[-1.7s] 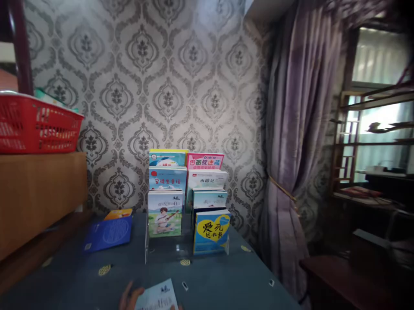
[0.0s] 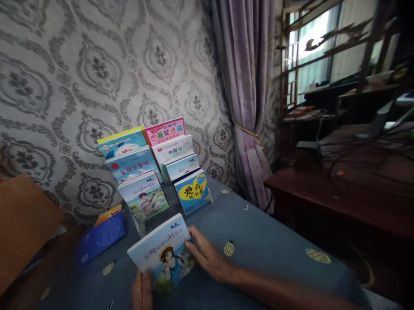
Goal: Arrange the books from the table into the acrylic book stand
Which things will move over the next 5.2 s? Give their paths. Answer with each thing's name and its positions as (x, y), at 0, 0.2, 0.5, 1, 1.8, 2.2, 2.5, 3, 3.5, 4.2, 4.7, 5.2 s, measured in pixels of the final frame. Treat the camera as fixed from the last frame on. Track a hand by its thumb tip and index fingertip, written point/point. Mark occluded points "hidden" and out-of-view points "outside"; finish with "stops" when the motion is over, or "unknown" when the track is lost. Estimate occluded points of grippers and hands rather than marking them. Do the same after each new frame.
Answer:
light blue book with girl in straw hat: (165, 257) (164, 257) (167, 242) (188, 190) (192, 190) (193, 192) stops
left hand: (149, 266)/(151, 258) (148, 268)/(151, 265) (154, 254)/(153, 264) (174, 200)/(175, 204) (180, 198)/(181, 200) (181, 199)/(182, 200) (182, 199)/(179, 204) (183, 204)/(179, 206) (181, 202)/(179, 202) (181, 203)/(178, 200) stops
right hand: (185, 240)/(180, 240) (186, 241)/(182, 241) (187, 229)/(185, 228) (200, 183)/(196, 180) (203, 183)/(200, 183) (204, 186)/(202, 185) (206, 189)/(205, 186) (207, 190)/(203, 185) (207, 191)/(205, 191) (208, 191)/(205, 192) (207, 194)/(205, 191) (206, 194)/(205, 189)

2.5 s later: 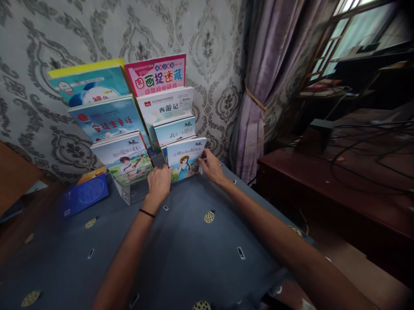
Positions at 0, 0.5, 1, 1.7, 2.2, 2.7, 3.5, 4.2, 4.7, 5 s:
left hand: (171, 167)/(167, 171) (171, 172)/(167, 173) (170, 170)/(167, 170) (170, 171)/(167, 168) (169, 172)/(164, 168) (167, 170)/(165, 166) (166, 164)/(166, 162) (124, 216)/(132, 213) (92, 203)/(86, 194) (87, 204)/(91, 196)
right hand: (199, 159)/(198, 156) (199, 160)/(197, 155) (200, 161)/(198, 161) (201, 161)/(197, 162) (199, 164)/(197, 161) (198, 164)/(198, 159) (195, 165)/(196, 160) (196, 173)/(197, 163) (192, 189)/(189, 181) (187, 186)/(182, 174)

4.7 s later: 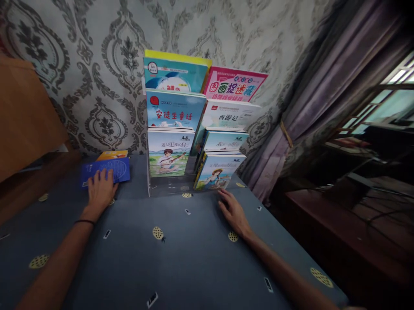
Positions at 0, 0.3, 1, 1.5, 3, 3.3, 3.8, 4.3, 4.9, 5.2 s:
dark blue book: (105, 171) (105, 173) (104, 183) (87, 200) (78, 207) stops
orange book: (113, 156) (113, 156) (113, 156) (113, 156) (109, 161) (109, 161) (108, 165) (99, 205) (107, 227) (106, 226)
left hand: (115, 182)/(111, 171) (111, 181)/(113, 174) (102, 197)/(111, 190) (90, 205)/(95, 209) (121, 169)/(113, 165) (118, 165)/(113, 166) (111, 168)/(106, 172) (115, 216)/(112, 218) (127, 213)/(128, 195) (99, 198)/(101, 191)
right hand: (219, 202)/(215, 192) (214, 197)/(212, 183) (211, 195)/(206, 190) (209, 197)/(205, 197) (209, 198)/(203, 198) (208, 198)/(203, 198) (209, 199)/(203, 199) (207, 200)/(202, 200) (133, 258)/(120, 250) (118, 239)/(112, 226)

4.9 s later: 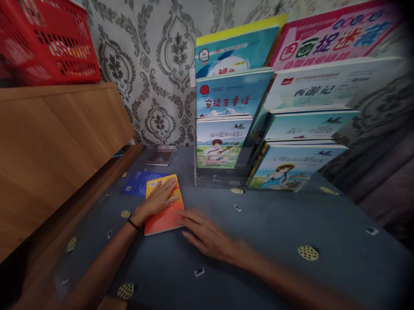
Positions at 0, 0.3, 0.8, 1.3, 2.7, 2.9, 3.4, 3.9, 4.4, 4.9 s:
orange book: (163, 204) (162, 203) (164, 206) (170, 219) (198, 228) (198, 227) (197, 228) stops
left hand: (177, 196)/(178, 182) (156, 181)/(157, 176) (150, 188)/(147, 180) (164, 208)/(158, 197) (172, 222)/(180, 213) (174, 221)/(179, 213) (175, 222)/(178, 212) (176, 214)/(178, 198) (166, 207)/(170, 196) (170, 214)/(174, 201)
right hand: (184, 234)/(174, 224) (171, 215)/(166, 204) (170, 218)/(168, 203) (172, 222)/(172, 197) (160, 224)/(161, 206) (164, 213)/(168, 198) (190, 206)/(194, 191) (200, 220)/(199, 198) (166, 221)/(165, 203) (176, 297)/(164, 256)

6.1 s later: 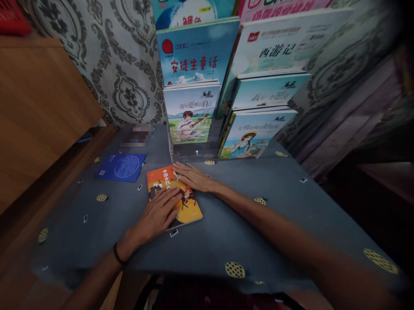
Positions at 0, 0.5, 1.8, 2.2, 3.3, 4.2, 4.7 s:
orange book: (172, 197) (171, 196) (171, 208) (170, 209) (174, 208) (183, 183) (183, 183)
left hand: (177, 210)/(185, 195) (176, 208)/(184, 197) (193, 225)/(183, 197) (191, 223)/(183, 197) (161, 198)/(155, 181) (152, 160)/(165, 161) (155, 170)/(161, 184)
right hand: (177, 177)/(170, 169) (179, 184)/(174, 172) (175, 209)/(167, 193) (164, 186)/(157, 178) (183, 237)/(185, 196) (204, 177)/(197, 182) (206, 185)/(202, 186)

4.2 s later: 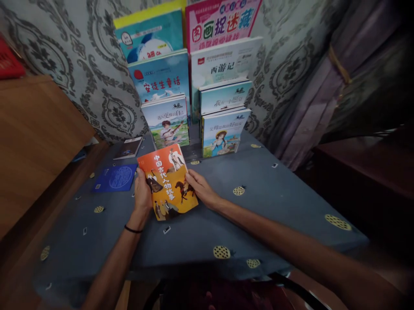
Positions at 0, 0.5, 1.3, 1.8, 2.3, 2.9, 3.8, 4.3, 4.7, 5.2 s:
orange book: (169, 183) (168, 182) (169, 182) (168, 180) (170, 180) (171, 180) (175, 170) (173, 171) (175, 170) (182, 172)
left hand: (140, 166)/(152, 166) (141, 173)/(150, 186) (149, 179)/(153, 185) (148, 180)/(152, 180) (148, 183)/(156, 193) (142, 180)/(158, 190) (151, 161)/(162, 165) (136, 144)/(153, 155) (143, 145)/(153, 152) (174, 144)/(177, 158)
right hand: (184, 174)/(181, 180) (188, 181)/(186, 183) (189, 181)/(184, 181) (188, 177)/(188, 181) (188, 178)/(186, 181) (183, 181)/(188, 185) (192, 172)/(187, 170) (184, 133)/(179, 149) (187, 134)/(179, 134) (183, 134)/(175, 139)

